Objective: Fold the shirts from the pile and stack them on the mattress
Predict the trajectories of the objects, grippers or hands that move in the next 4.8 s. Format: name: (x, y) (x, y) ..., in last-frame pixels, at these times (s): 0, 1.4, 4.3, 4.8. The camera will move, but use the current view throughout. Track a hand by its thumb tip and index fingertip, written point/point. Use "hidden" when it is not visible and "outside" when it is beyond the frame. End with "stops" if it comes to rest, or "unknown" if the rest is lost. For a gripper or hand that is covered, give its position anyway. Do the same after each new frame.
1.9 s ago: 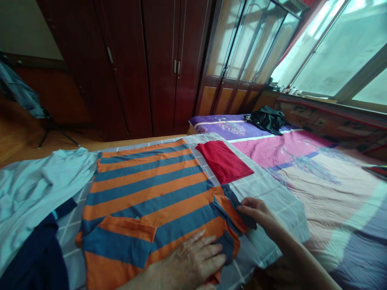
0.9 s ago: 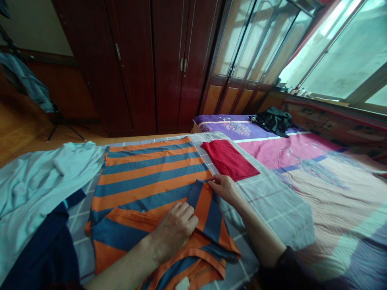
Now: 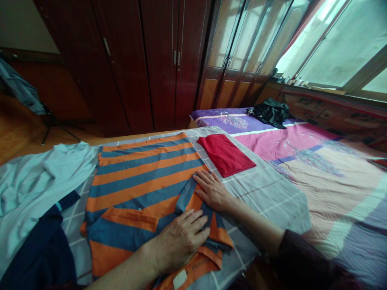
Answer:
orange and blue striped shirt: (151, 200) (158, 201) (161, 177) (162, 177)
left hand: (202, 242)/(212, 231) outside unknown
right hand: (198, 189)/(195, 174) (226, 255)/(219, 260) (183, 151)/(183, 148) (217, 180)/(207, 175)

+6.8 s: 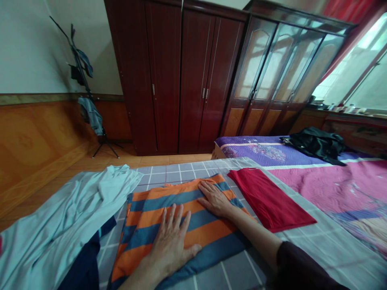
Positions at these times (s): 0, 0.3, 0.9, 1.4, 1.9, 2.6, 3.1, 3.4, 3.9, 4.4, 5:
right hand: (199, 196)/(199, 183) (200, 197)/(203, 182) (197, 199)/(199, 185) (191, 208)/(191, 192) (193, 212)/(190, 196) (193, 211)/(193, 194) (201, 198)/(203, 184) stops

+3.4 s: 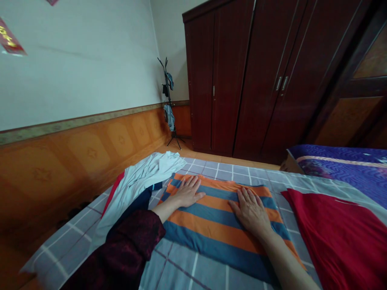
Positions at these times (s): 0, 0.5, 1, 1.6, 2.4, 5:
orange and blue striped shirt: (221, 219) (221, 219) (221, 219) (221, 219) (221, 219) (196, 211)
left hand: (205, 195)/(200, 181) (201, 222)/(203, 200) (175, 243)/(187, 235) (183, 250)/(195, 234) (235, 232)/(227, 203) (168, 175)/(174, 180)
right hand: (231, 203)/(238, 191) (231, 202)/(239, 190) (232, 202)/(238, 191) (232, 202)/(238, 191) (232, 202)/(238, 191) (178, 186)/(179, 185)

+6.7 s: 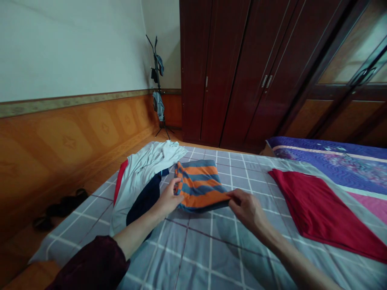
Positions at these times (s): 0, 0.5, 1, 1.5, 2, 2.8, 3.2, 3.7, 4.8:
orange and blue striped shirt: (201, 187) (225, 215) (223, 216) (221, 210) stops
left hand: (185, 198)/(184, 181) (191, 184)/(193, 182) (188, 186)/(187, 184) (188, 178)/(187, 182) stops
right hand: (233, 200)/(225, 197) (265, 208)/(257, 204) (221, 172)/(219, 171) (220, 168)/(219, 171) (221, 171)/(216, 170) (221, 173)/(216, 173) (221, 175)/(214, 174) stops

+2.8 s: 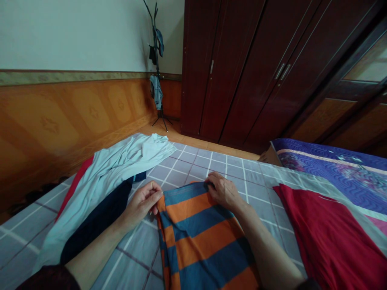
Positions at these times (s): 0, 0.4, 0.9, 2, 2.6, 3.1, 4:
orange and blue striped shirt: (204, 238) (204, 240) (203, 240) (203, 241) (205, 240) (204, 242) (201, 247)
left hand: (163, 191)/(159, 197) (163, 192)/(159, 197) (163, 193)/(159, 197) (163, 195)/(159, 199) (165, 192)/(161, 197) (164, 197)/(158, 200) outside/(212, 257)
right hand: (211, 186)/(205, 183) (210, 188)/(202, 185) (209, 188)/(202, 186) (209, 189)/(204, 188) (211, 177)/(208, 178) (206, 178)/(205, 180) (196, 213)/(194, 192)

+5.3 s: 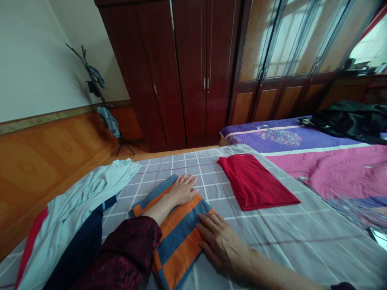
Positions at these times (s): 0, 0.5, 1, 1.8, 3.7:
orange and blue striped shirt: (174, 226) (174, 226) (174, 226) (171, 223) (212, 169)
left hand: (199, 193)/(198, 180) (201, 204)/(201, 186) outside/(175, 245) (158, 201)/(158, 199) (88, 198)/(95, 200)
right hand: (201, 245)/(194, 232) (204, 242)/(199, 236) (204, 239)/(201, 240) (210, 225)/(210, 224) (139, 200)/(144, 205)

